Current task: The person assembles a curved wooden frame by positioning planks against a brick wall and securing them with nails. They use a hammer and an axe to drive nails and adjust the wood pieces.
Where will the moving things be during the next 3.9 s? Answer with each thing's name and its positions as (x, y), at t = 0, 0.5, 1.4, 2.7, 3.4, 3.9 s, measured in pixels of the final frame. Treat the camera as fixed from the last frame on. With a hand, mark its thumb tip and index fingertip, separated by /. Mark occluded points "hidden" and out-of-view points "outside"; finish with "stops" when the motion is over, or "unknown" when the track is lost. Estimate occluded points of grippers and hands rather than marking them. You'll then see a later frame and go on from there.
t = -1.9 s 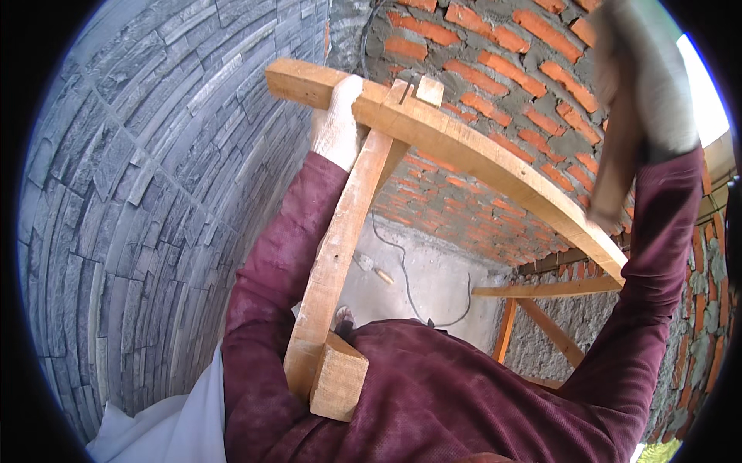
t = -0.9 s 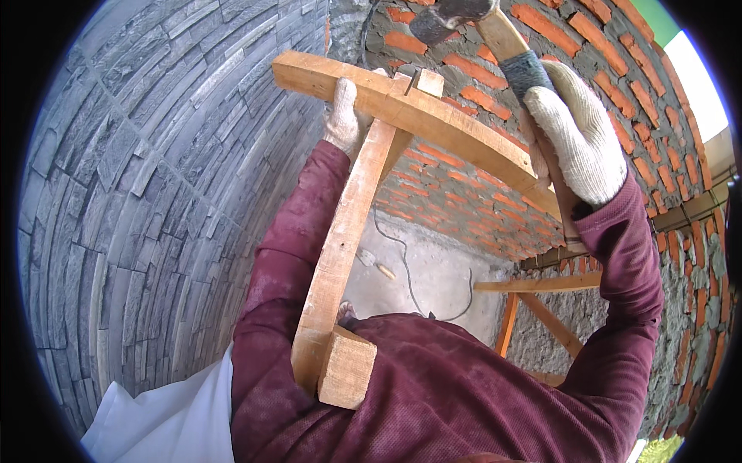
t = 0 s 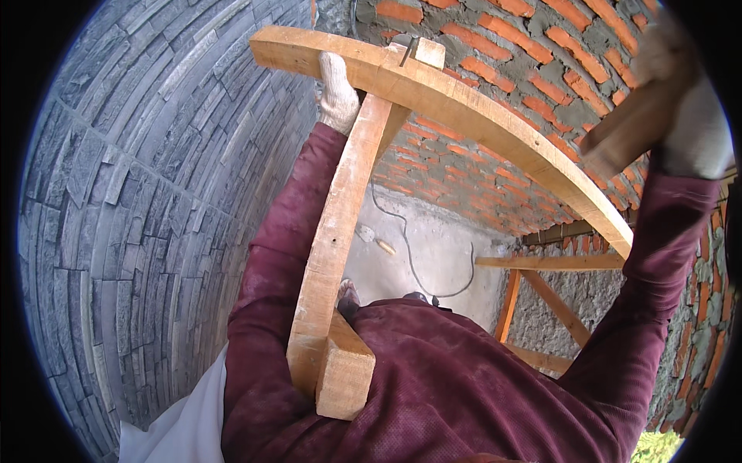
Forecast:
claw hammer with taped wooden handle: (652, 106) (579, 55) (564, 50) (541, 53) (519, 59) (655, 92)
left hand: (321, 57)/(336, 44) (321, 54)/(350, 44) (333, 51)/(346, 43) (327, 49)/(352, 43) (330, 49)/(352, 45) (334, 53)/(345, 46)
right hand: (588, 30)/(578, 20) (571, 80)/(559, 59) (561, 80)/(556, 74) (534, 81)/(534, 69) (509, 84)/(512, 57) (606, 6)/outside

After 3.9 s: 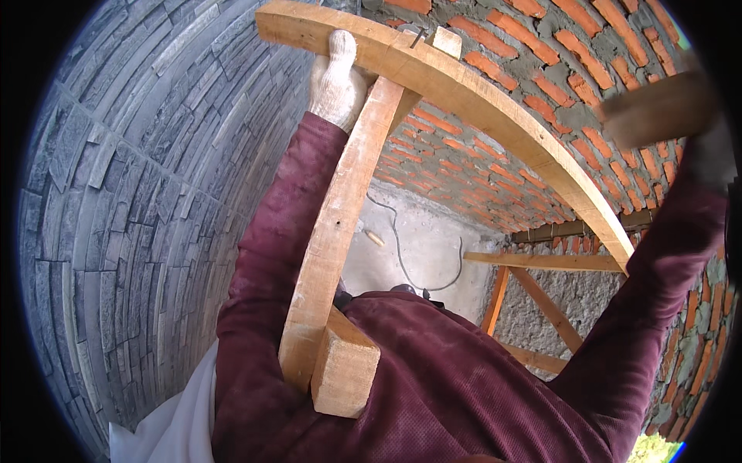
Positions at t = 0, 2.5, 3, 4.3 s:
claw hammer with taped wooden handle: (670, 106) (678, 74) (681, 75) (655, 53)

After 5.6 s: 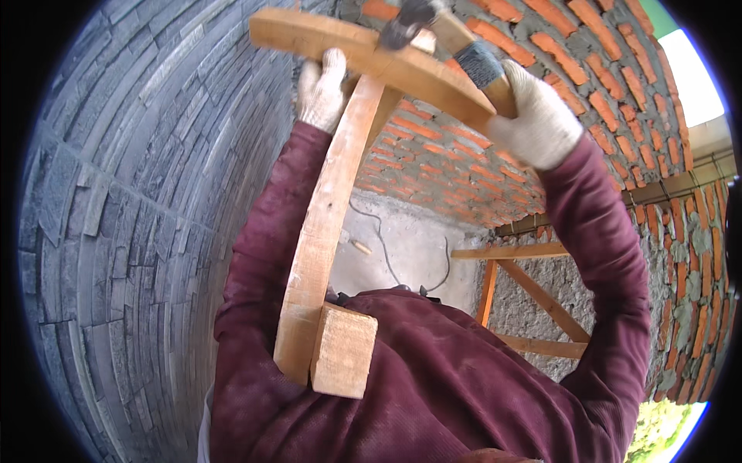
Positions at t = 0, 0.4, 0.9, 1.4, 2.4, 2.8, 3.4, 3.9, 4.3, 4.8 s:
claw hammer with taped wooden handle: (478, 64) (649, 57) (567, 49) (468, 199) (446, 376) (432, 369) (488, 420) (484, 414) (500, 425) (481, 375)
long wooden plank: (461, 97) (474, 107) (457, 107) stops
left hand: (334, 50)/(340, 47) (330, 54)/(335, 49) (329, 53)/(330, 45) (299, 49)/(299, 48) (346, 317)/(336, 318) (428, 264)/(424, 262) (434, 306)/(425, 299) (498, 395)/(493, 391) (481, 401)/(476, 396) (462, 384)/(455, 378)
right hand: (492, 114)/(492, 80) (569, 30)/outside (539, 77)/(549, 53) (460, 223)/(477, 195) (435, 380)/(435, 382) (413, 386)/(412, 383) (471, 424)/(476, 426) (474, 421)/(474, 417) (483, 438)/(486, 429) (466, 378)/(471, 380)

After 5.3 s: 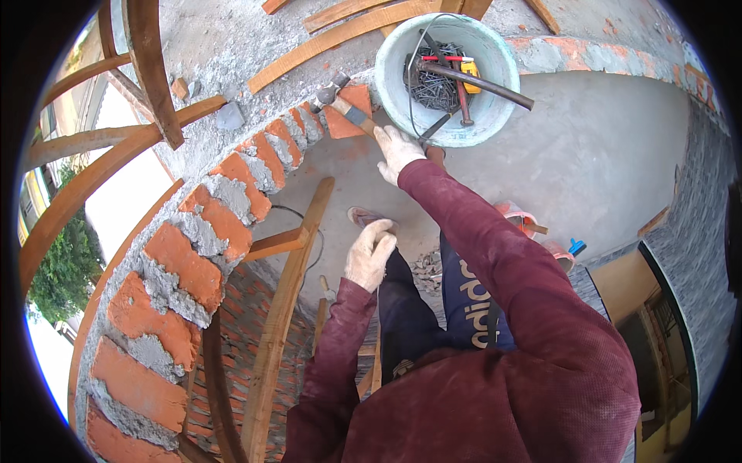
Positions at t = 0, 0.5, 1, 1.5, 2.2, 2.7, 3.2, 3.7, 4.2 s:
claw hammer with taped wooden handle: (357, 117) (372, 128) stops
small axe with dark metal handle: (475, 82) (448, 77) (557, 167) (521, 203) (411, 418) (304, 461) (234, 439) (233, 446) (217, 447)
long wooden plank: (238, 386) (238, 386) (238, 386) (238, 386) (238, 386) (238, 386) (238, 386) (185, 355) (176, 359)
steel nail: hidden hidden hidden hidden (388, 435) (312, 453) outside (176, 446) (173, 446)
left hand: (391, 239)/(388, 224) (450, 138)/(432, 120) (423, 90)/(422, 95) (433, 88)/(438, 93) (390, 440)/(396, 428) (318, 454)/(310, 452) outside (178, 448)/(174, 443) (174, 448)/(173, 445)
right hand: (382, 163)/(380, 131) (465, 90)/(458, 70) (547, 194)/(545, 191) (519, 238)/(521, 239) (403, 423)/(393, 413) (322, 462)/(312, 458) (259, 457)/(251, 432) (251, 454)/(239, 443) (234, 453)/(223, 441)

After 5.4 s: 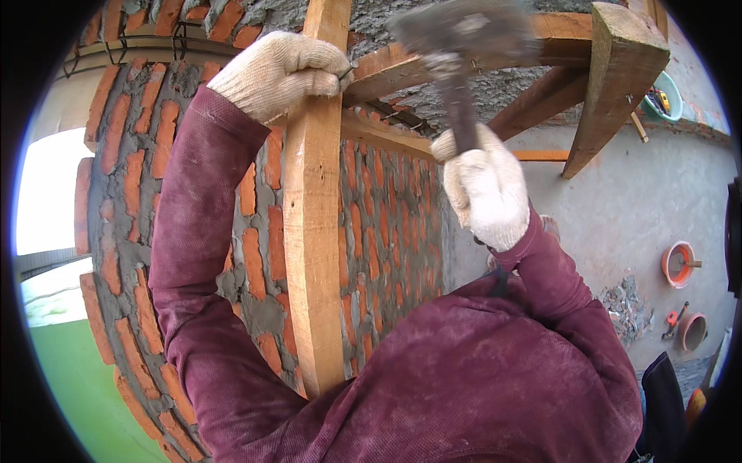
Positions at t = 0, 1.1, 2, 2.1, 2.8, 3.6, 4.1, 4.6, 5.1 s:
small axe with dark metal handle: (457, 93) (453, 100) (503, 81) (581, 88) (407, 106) (406, 115) (406, 108) (432, 108) hidden
steel nail: (345, 73) (325, 79) stops
left hand: (336, 83)/(343, 70) (288, 36)/(306, 33) (313, 46)/(319, 27) (313, 47)/(320, 29) (313, 44)/(319, 27) (309, 43)/(315, 22) (309, 38)/(312, 19) stops
right hand: (459, 150)/(439, 151) (468, 153)/(441, 153) (535, 132)/(477, 135) (572, 158)/(505, 141) (449, 157)/(436, 154) (455, 138)/(435, 126) (445, 149)/(439, 136) (439, 158)/(438, 153) (691, 192)/(629, 143)

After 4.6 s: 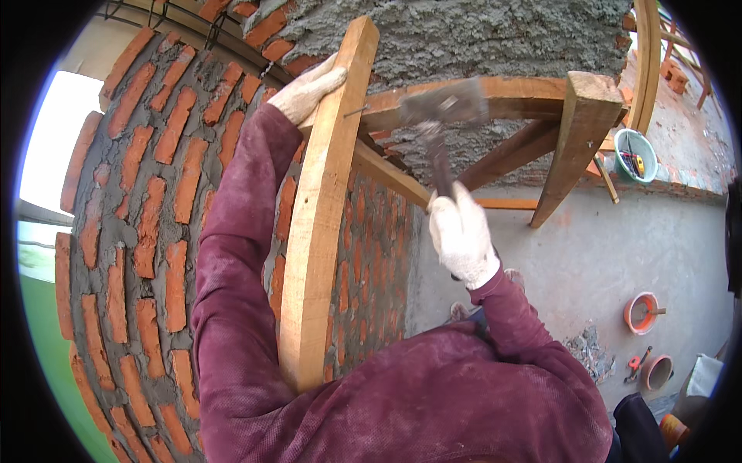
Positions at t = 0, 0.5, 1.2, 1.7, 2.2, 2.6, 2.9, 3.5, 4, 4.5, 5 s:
small axe with dark metal handle: (438, 156) (684, 219) (541, 116) (469, 120) (647, 212) (400, 136) (699, 218) (405, 121) (408, 147) (596, 178) (372, 140)
left hand: (346, 69)/(349, 52) (348, 69)/(351, 52) (345, 67)/(347, 50) (343, 64)/(343, 53) (342, 64)/(347, 51) (334, 61)/(343, 52) (335, 60)/(346, 59) (331, 58)/(345, 58) (329, 59)/(340, 55) (329, 61)/(343, 62) (321, 61)/(334, 61)
right hand: (438, 200)/(436, 197) (644, 225)/(598, 194) (543, 179)/(504, 173) (445, 192)/(435, 198) (575, 175)/(529, 162) (423, 190)/(420, 192) (662, 191)/(635, 167) (422, 179)/(417, 179) (414, 203)/(411, 199) (500, 163)/(462, 162) (390, 189)/(393, 185)

